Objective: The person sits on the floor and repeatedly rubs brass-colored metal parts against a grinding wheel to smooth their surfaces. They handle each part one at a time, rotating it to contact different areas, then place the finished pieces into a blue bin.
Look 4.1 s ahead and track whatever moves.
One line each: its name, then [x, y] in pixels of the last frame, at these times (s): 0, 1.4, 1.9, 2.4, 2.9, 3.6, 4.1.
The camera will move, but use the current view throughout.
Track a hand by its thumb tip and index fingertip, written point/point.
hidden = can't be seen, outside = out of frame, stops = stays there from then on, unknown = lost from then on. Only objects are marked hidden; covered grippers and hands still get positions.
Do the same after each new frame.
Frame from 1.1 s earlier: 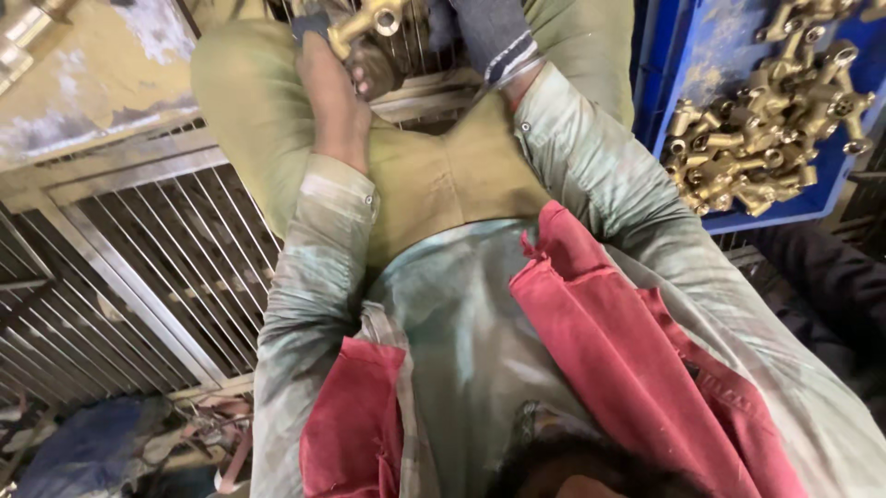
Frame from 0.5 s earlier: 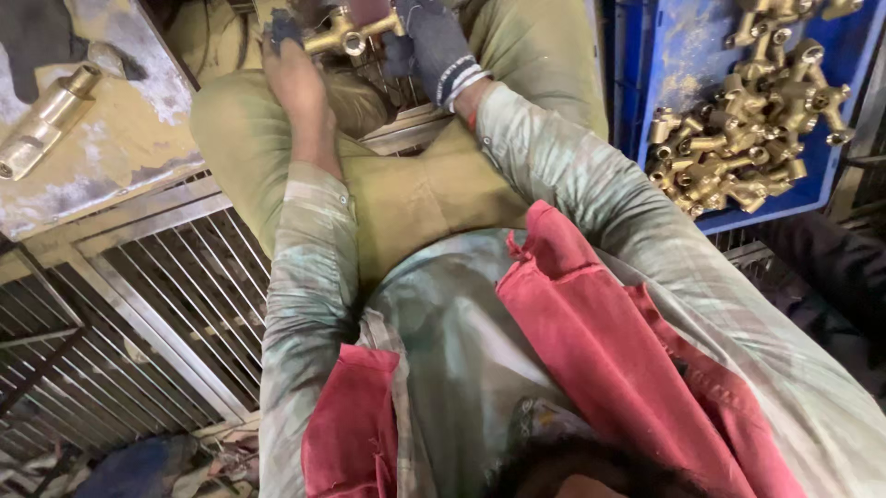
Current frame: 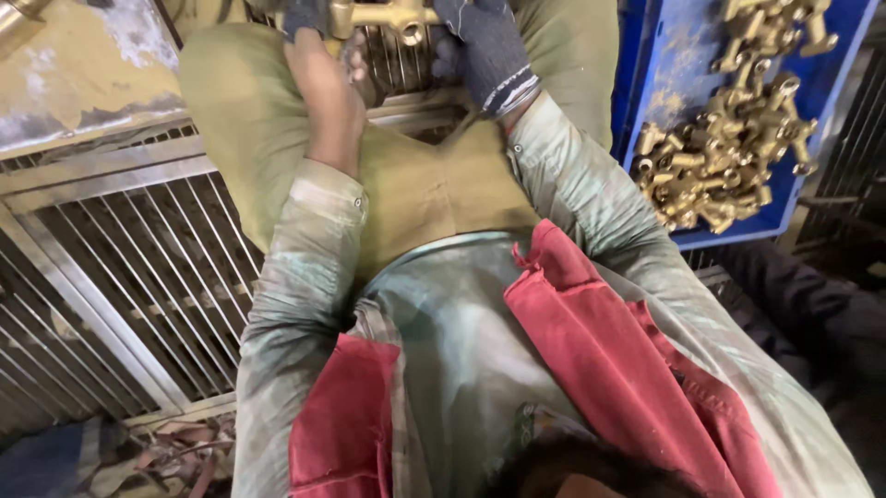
brass faucet body: [395, 17] [373, 33] [390, 45] [398, 38] [472, 89] [436, 56] [377, 37]
left hand: [319, 25]/[324, 10] [299, 32]/[307, 20] [356, 62]/[357, 60] [338, 52]/[353, 54] [389, 59]/[397, 60] [356, 63]/[382, 59] [301, 29]/[313, 27]
right hand: [441, 5]/[436, 20] [416, 45]/[424, 35] [412, 50]/[411, 28] [459, 59]/[448, 47] [485, 70]/[497, 40] [496, 34]/[503, 20] [441, 15]/[432, 38]

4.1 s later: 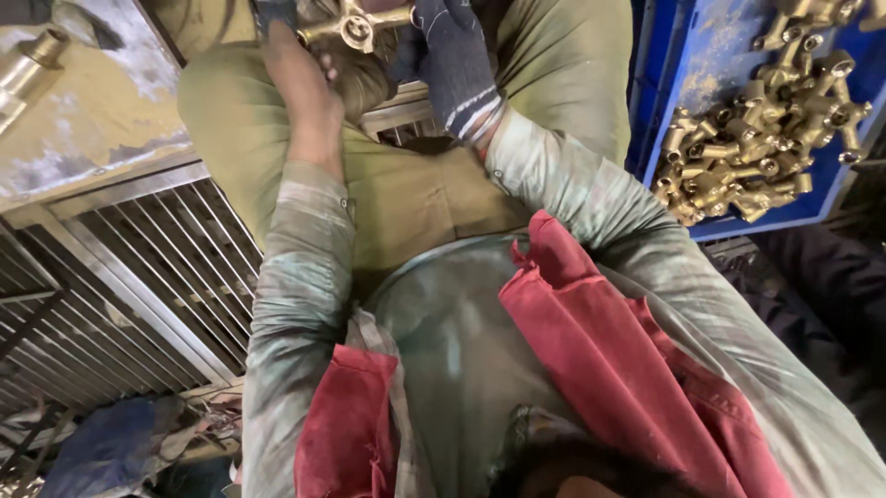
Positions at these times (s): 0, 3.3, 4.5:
brass faucet body: [356, 26] [376, 37] [383, 47]
left hand: [279, 23]/[292, 19] [334, 27]/[352, 34] [347, 71]/[353, 37]
right hand: outside/[411, 23] [411, 53]/[413, 38] [381, 80]/[373, 42]

